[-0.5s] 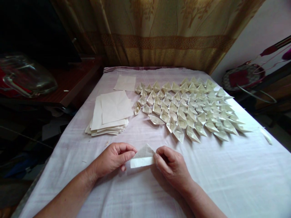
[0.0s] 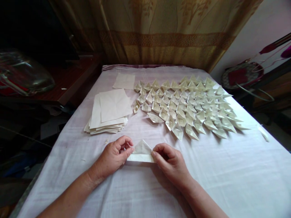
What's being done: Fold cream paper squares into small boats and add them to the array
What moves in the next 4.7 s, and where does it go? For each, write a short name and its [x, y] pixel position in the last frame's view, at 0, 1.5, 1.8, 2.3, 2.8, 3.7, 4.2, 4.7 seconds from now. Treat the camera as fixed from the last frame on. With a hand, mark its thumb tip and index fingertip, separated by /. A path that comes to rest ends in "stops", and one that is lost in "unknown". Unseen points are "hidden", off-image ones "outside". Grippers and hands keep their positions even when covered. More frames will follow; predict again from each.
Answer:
folded cream paper: [142, 152] [144, 144] [143, 145] [142, 143] [143, 143] [143, 144] stops
right hand: [154, 153]/[154, 157] [155, 150]/[152, 154] [156, 149]/[153, 149] [157, 148]/[153, 147] [152, 150]/[152, 146] [156, 148]/[158, 144] [155, 149]/[153, 147] [154, 150]/[154, 158]

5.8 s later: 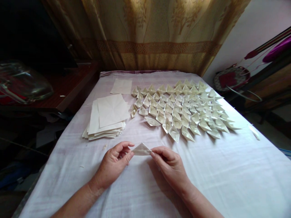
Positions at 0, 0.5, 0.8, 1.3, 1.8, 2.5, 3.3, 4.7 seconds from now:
folded cream paper: [141, 150] [141, 149] [141, 149] [140, 149] [140, 150] [141, 157] stops
left hand: [134, 153]/[134, 148] [135, 154]/[135, 150] [134, 154]/[135, 149] [131, 154]/[136, 144] [133, 152]/[139, 148] [137, 159]/[134, 168] [134, 158]/[141, 153] [136, 162]/[140, 154]
right hand: [152, 153]/[149, 154] [152, 153]/[149, 154] [151, 155]/[148, 155] [151, 153]/[147, 154] [148, 152]/[145, 151] [149, 153]/[142, 146] [147, 160]/[141, 155] [149, 156]/[145, 158]

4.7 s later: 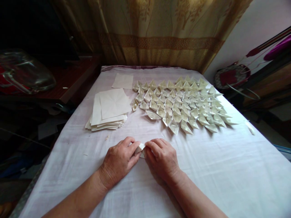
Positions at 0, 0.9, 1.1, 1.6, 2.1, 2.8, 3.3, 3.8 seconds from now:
right hand: [149, 146]/[146, 148] [146, 153]/[139, 151] [145, 153]/[139, 152] [146, 154]/[140, 152] [145, 154]/[139, 152] [147, 162]/[139, 155] [150, 155]/[144, 147] [147, 157]/[142, 151]

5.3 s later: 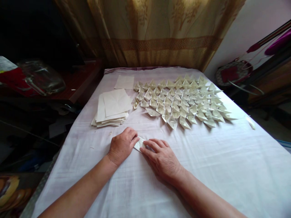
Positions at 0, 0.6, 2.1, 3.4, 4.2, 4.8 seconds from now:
folded cream paper: [139, 144] [139, 144] [140, 143] [140, 143] [139, 135] [139, 135]
left hand: [138, 138]/[136, 138] [133, 144]/[133, 145] [142, 148]/[140, 138] [138, 150]/[142, 138] [136, 138]/[139, 138] [136, 134]/[134, 137]
right hand: [146, 154]/[139, 148] [145, 153]/[139, 149] [147, 149]/[145, 146] [147, 146]/[142, 141] [143, 138]/[140, 136] [144, 134]/[143, 137]

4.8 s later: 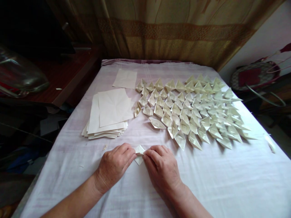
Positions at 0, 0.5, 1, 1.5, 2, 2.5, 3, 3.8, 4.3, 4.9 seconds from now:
folded cream paper: [140, 154] [139, 154] [140, 155] [139, 155] [141, 155] [142, 156] [148, 153] [139, 163] [140, 158] [140, 157]
left hand: [136, 154]/[133, 155] [136, 150]/[130, 154] [136, 148]/[130, 151] [131, 151]/[141, 148] [139, 150]/[139, 148] [139, 152]/[140, 149] [148, 152]/[143, 151] [134, 166]/[136, 165] [136, 159]/[133, 163] [137, 157]/[132, 160]
right hand: [145, 154]/[144, 156] [146, 150]/[147, 157] [147, 149]/[147, 155] [146, 149]/[147, 154] [149, 150]/[150, 155] [154, 152]/[152, 153] [148, 158]/[148, 156] [145, 167]/[140, 165] [146, 159]/[147, 163] [147, 157]/[146, 159]

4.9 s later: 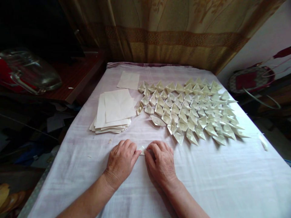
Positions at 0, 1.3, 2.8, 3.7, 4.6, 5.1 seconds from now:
folded cream paper: [142, 151] [139, 151] [141, 130] [140, 131] stops
left hand: [138, 150]/[135, 153] [135, 151]/[133, 153] [139, 126]/[137, 127] [139, 127]/[141, 131] [137, 128]/[135, 132] [139, 128]/[136, 133]
right hand: [148, 151]/[147, 152] [142, 145]/[143, 147] [145, 131]/[140, 132] [141, 132]/[136, 129] [142, 132]/[139, 134] [143, 131]/[140, 134]

